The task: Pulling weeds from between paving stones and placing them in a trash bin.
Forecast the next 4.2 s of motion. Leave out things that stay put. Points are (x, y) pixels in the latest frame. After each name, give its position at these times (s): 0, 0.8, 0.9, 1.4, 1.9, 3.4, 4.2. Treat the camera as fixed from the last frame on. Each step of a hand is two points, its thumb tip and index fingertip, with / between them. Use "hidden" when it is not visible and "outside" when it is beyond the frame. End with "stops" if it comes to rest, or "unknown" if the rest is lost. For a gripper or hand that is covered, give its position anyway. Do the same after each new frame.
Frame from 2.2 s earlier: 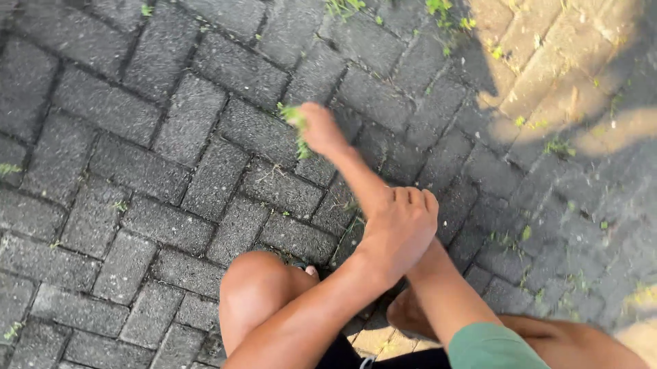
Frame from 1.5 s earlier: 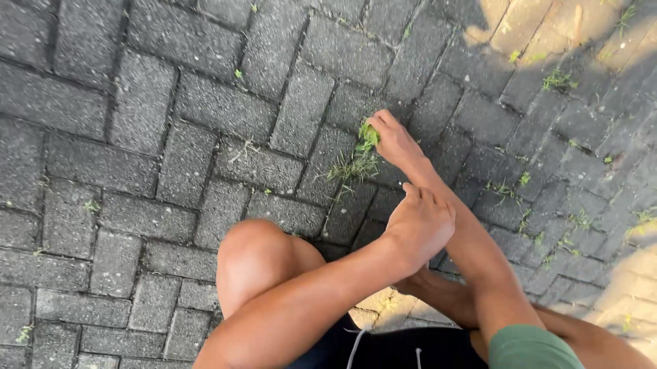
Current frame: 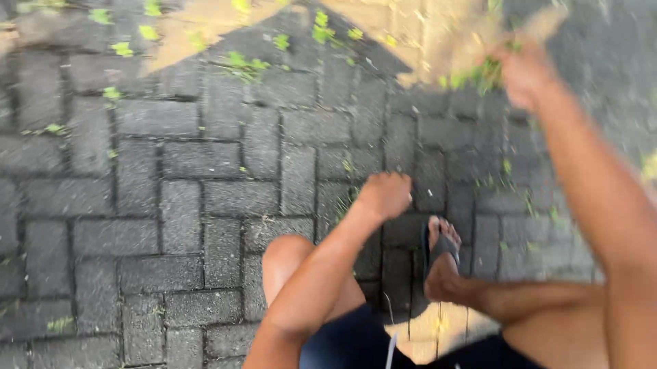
bunch of green weeds: (480, 76) (470, 91) (458, 86) (450, 85) (435, 78) (266, 92) (232, 70)
left hand: (407, 195)/(400, 186) (356, 156)/(349, 145) (345, 158)/(336, 148) (334, 165)/(319, 155) (317, 150)/(300, 140) (284, 92)/(293, 93) (247, 60)/(257, 57)
right hand: (492, 51)/(498, 38) (483, 85)/(480, 78) (464, 82)/(467, 75) (453, 72)/(455, 70) (435, 61)/(438, 64) (274, 61)/(260, 48) (331, 3)/(335, 13)

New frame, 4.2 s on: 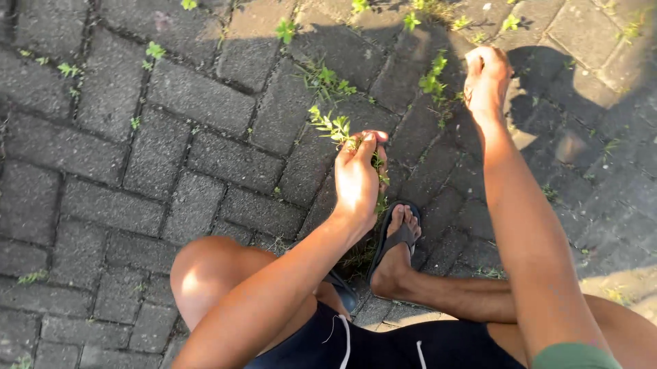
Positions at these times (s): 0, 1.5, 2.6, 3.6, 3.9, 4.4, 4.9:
bunch of green weeds: (347, 138) (350, 147) (371, 144) (373, 144) (376, 146) (373, 147) (370, 148)
small leafy weed: (434, 80) (434, 80) (440, 92) (445, 89) (430, 83) (438, 80) (448, 76)
left hand: (371, 137)/(384, 141) (373, 146)/(385, 149) (395, 146)/(406, 152) (396, 148)/(407, 154) (396, 149)/(407, 156) stops
right hand: (474, 53)/(471, 66) (385, 53)/(391, 39) (418, 91)/(422, 75) (454, 66)/(454, 65) (422, 84)/(432, 70) (446, 73)/(449, 72) (452, 53)/(450, 52)

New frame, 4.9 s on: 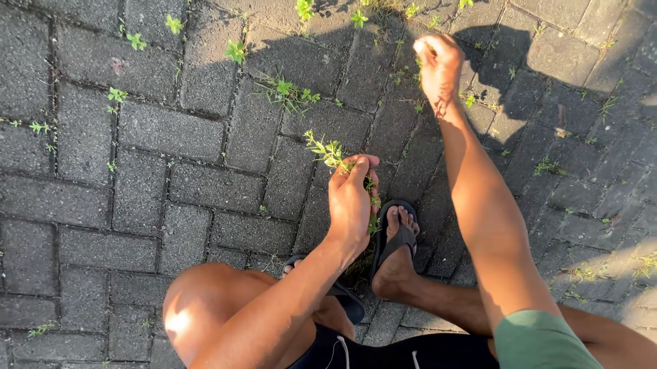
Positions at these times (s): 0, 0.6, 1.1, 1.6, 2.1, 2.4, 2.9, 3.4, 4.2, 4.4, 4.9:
bunch of green weeds: (339, 159) (337, 159) (353, 156) (354, 155) (360, 153) (363, 155) (365, 154) (368, 154) (358, 155) stops
small leafy weed: (420, 68) (415, 71) (396, 76) (403, 85) (404, 89) (405, 91) hidden hidden (438, 87) (441, 96) (409, 101)
left hand: (363, 160)/(376, 165) (360, 161)/(372, 165) (376, 158)/(386, 162) (377, 158)/(387, 162) (382, 158)/(392, 163) (385, 160)/(396, 164) (388, 157)/(398, 163) (391, 159)/(401, 164) (382, 160)/(393, 166) stops
right hand: (417, 45)/(415, 44) (417, 44)/(413, 38) (385, 89)/(392, 62) (422, 74)/(422, 72) (393, 99)/(399, 75) (410, 93)/(413, 87) (418, 109)/(429, 91) (431, 111)/(434, 110) (430, 83)/(434, 80) (439, 74)/(440, 83) (399, 80)/(409, 66)

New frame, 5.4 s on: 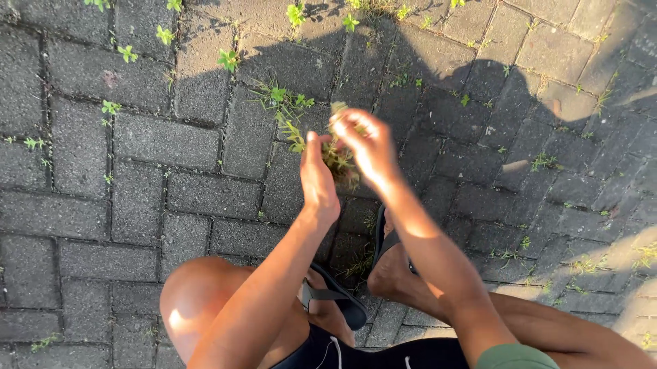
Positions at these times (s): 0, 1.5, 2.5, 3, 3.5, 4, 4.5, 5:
bunch of green weeds: (331, 156) (90, 197) (93, 188) (92, 202) (91, 205) (118, 198) (126, 189) (124, 186)
leafy weed with grassy tuft: (282, 97) (259, 98) (264, 76) hidden hidden hidden hidden hidden
left hand: (309, 136)/(329, 135) (36, 181)/(70, 185) (48, 174)/(82, 175) (47, 186)/(82, 188) (47, 193)/(80, 195) (79, 181)/(110, 186) (88, 173)/(118, 180) (88, 175)/(118, 180)
right hand: (338, 124)/(334, 117) (264, 124)/(255, 117) (265, 77)/(264, 85) (227, 82)/(227, 71) (261, 37)/(261, 29) (282, 38)/(285, 39) (339, 48)/(344, 34) (311, 65)/(322, 74)

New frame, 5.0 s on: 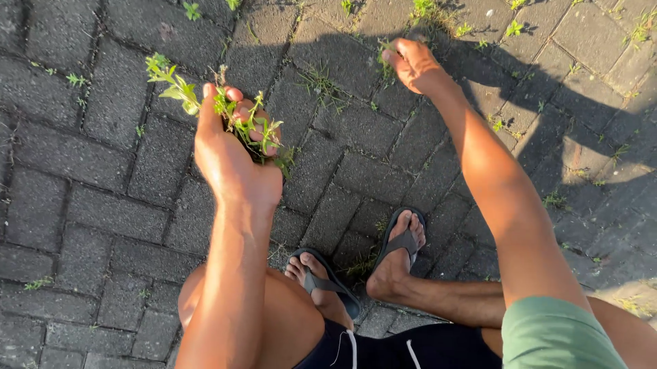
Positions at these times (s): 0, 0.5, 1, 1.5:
bunch of green weeds: (234, 113) (249, 123) (249, 116) (246, 109)
left hand: (205, 93)/(232, 105) (219, 97)/(244, 110) (223, 90)/(246, 103) (219, 84)/(244, 97)
right hand: (387, 54)/(393, 65) (416, 31)/(422, 23) (430, 75)/(432, 63) (417, 33)/(421, 14)

